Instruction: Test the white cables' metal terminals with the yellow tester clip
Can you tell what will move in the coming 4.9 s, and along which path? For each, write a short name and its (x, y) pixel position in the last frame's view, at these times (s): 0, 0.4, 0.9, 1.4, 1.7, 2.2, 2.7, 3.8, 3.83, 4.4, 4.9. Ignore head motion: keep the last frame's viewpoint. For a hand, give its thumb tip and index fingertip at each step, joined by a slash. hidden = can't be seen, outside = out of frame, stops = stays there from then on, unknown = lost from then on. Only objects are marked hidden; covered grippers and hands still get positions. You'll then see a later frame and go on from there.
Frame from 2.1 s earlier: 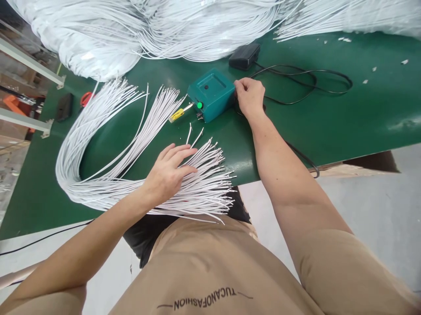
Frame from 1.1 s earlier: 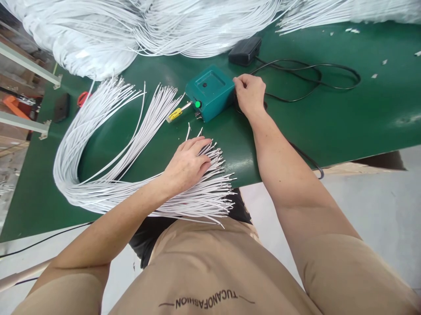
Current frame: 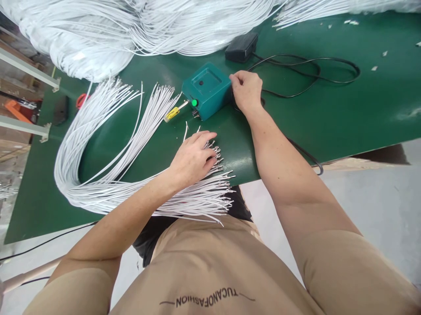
single white cable: hidden hidden hidden hidden hidden (179, 181) (120, 170) (141, 149) (142, 149) (152, 146) (153, 135)
left hand: (214, 156)/(213, 160) (204, 153)/(206, 156) (204, 150)/(209, 145) (228, 170)/(225, 169) (232, 172)/(227, 172) (190, 173)/(193, 170) (85, 151)/(80, 154) (137, 115)/(126, 104) (137, 112)/(126, 101) (152, 113)/(144, 104) (150, 111)/(148, 98)
right hand: (228, 68)/(234, 87) (227, 68)/(234, 86) (227, 68)/(234, 86) (228, 69)/(232, 86) (229, 70)/(232, 87) (231, 75)/(233, 87) (231, 76)/(234, 88) (233, 78)/(233, 89) (233, 78)/(233, 89) (183, 69)/(180, 82) (150, 97)/(148, 101)

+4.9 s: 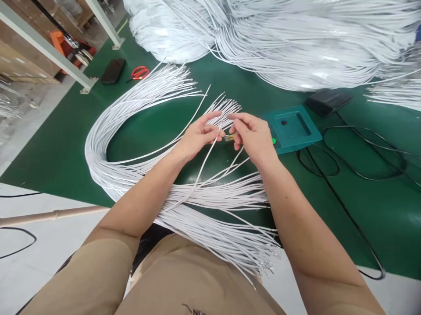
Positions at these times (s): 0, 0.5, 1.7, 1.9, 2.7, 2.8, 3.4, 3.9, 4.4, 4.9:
single white cable: (210, 153) (215, 154) (215, 153) (216, 153) (213, 154) (213, 154) (217, 159) (217, 159) (214, 159) (225, 167)
left hand: (224, 132)/(223, 114) (231, 138)/(227, 115) (228, 134)/(229, 117) (228, 136)/(233, 120) (226, 141)/(227, 128) (226, 140)/(225, 128) (227, 143)/(225, 133) (226, 146)/(225, 136) (225, 142)/(221, 132) (235, 154)/(231, 149)
right hand: (234, 120)/(227, 121) (235, 113)/(230, 129) (232, 127)/(233, 131) (238, 113)/(229, 125) (233, 131)/(228, 136) (237, 131)/(232, 132) (249, 133)/(242, 137) (247, 132)/(243, 133) (263, 117)/(268, 107) (327, 121)/(313, 123)

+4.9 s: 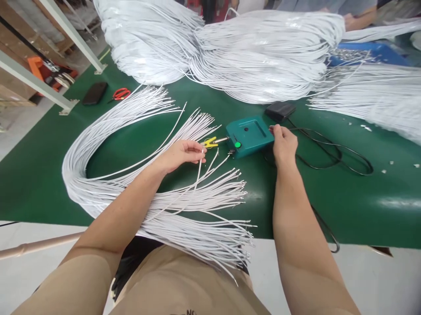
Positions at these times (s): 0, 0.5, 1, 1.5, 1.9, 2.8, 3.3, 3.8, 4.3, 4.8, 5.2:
small bunch of white cables: (187, 133) (187, 133) (187, 133) (177, 149) (162, 139) (193, 151) (191, 147) stops
single white cable: (199, 169) (213, 182) hidden hidden hidden hidden hidden hidden hidden hidden hidden
left hand: (206, 156)/(204, 153) (209, 210)/(213, 184) (172, 166)/(166, 140) (165, 165)/(171, 156) (165, 150)/(167, 149) (206, 142)/(206, 143) (207, 147)/(200, 146) (206, 146)/(200, 144) (206, 150)/(204, 145) (204, 146)/(199, 142) (203, 147)/(204, 136)
right hand: (276, 124)/(268, 127) (274, 127)/(265, 131) (276, 127)/(266, 131) (276, 128)/(265, 131) (276, 127)/(266, 131) (203, 129)/(210, 137) (201, 133)/(205, 137) (202, 135)/(203, 138) (203, 130)/(206, 144) (203, 132)/(201, 138) (205, 138)/(205, 146)

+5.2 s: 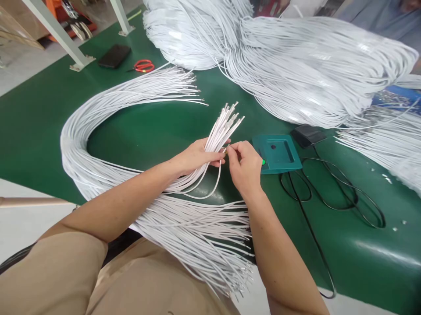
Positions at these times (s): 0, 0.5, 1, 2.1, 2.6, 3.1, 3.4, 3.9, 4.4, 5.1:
single white cable: (219, 174) (214, 172) (216, 173) (215, 185) (229, 196) stops
single white cable: hidden hidden hidden hidden (224, 149) (216, 167) (215, 173) stops
left hand: (226, 155)/(229, 143) (222, 153)/(223, 142) (220, 157)/(219, 146) (222, 152)/(220, 139) (225, 155)/(220, 149) (224, 151)/(215, 144) (223, 158)/(216, 147) (225, 159)/(219, 148) (226, 157)/(219, 147) (225, 155)/(226, 144)
right hand: (230, 147)/(227, 154) (236, 148)/(231, 146) (242, 150)/(236, 153) (205, 175)/(207, 179) (229, 145)/(229, 155) (224, 147)/(223, 151) (223, 146)/(223, 151) (231, 138)/(227, 151) (230, 140)/(226, 148) (227, 147)/(224, 154)

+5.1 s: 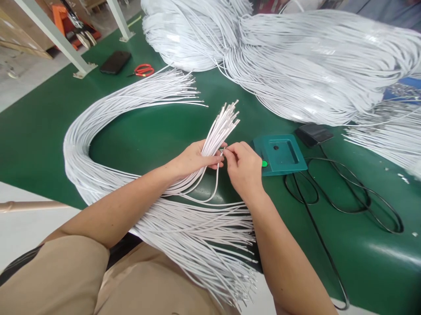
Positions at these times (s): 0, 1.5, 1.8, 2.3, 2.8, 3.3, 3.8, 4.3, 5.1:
left hand: (224, 158)/(225, 146) (220, 160)/(218, 149) (218, 155)/(216, 142) (221, 152)/(218, 144) (221, 149)/(216, 145) (225, 156)/(217, 150) (226, 156)/(219, 153) (226, 160)/(217, 151) (226, 155)/(224, 141)
right hand: (227, 149)/(224, 157) (259, 142)/(266, 132) (230, 152)/(228, 150) (214, 172)/(215, 185) (217, 154)/(221, 165) (227, 148)/(226, 152) (224, 146)/(225, 153) (232, 140)/(224, 148) (225, 148)/(223, 151)

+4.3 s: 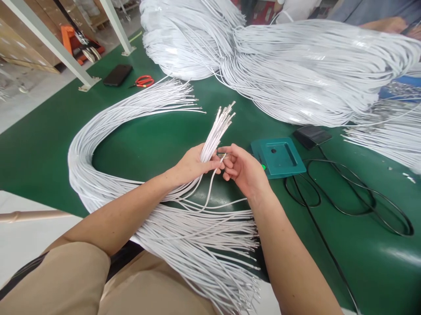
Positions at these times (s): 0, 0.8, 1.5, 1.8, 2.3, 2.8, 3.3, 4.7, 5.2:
left hand: (223, 165)/(215, 156) (223, 160)/(221, 146) (220, 162)/(216, 153) (221, 164)/(214, 156) (219, 163)/(214, 154) (221, 163)/(214, 156) (221, 164)/(214, 156) (219, 163)/(218, 151) (219, 165)/(218, 155)
right hand: (228, 145)/(221, 153) (222, 153)/(220, 156) (231, 149)/(222, 150) (224, 153)/(220, 156) (225, 156)/(225, 158) (233, 142)/(221, 153) (225, 151)/(221, 156) (237, 159)/(230, 153) (239, 154)/(234, 147)

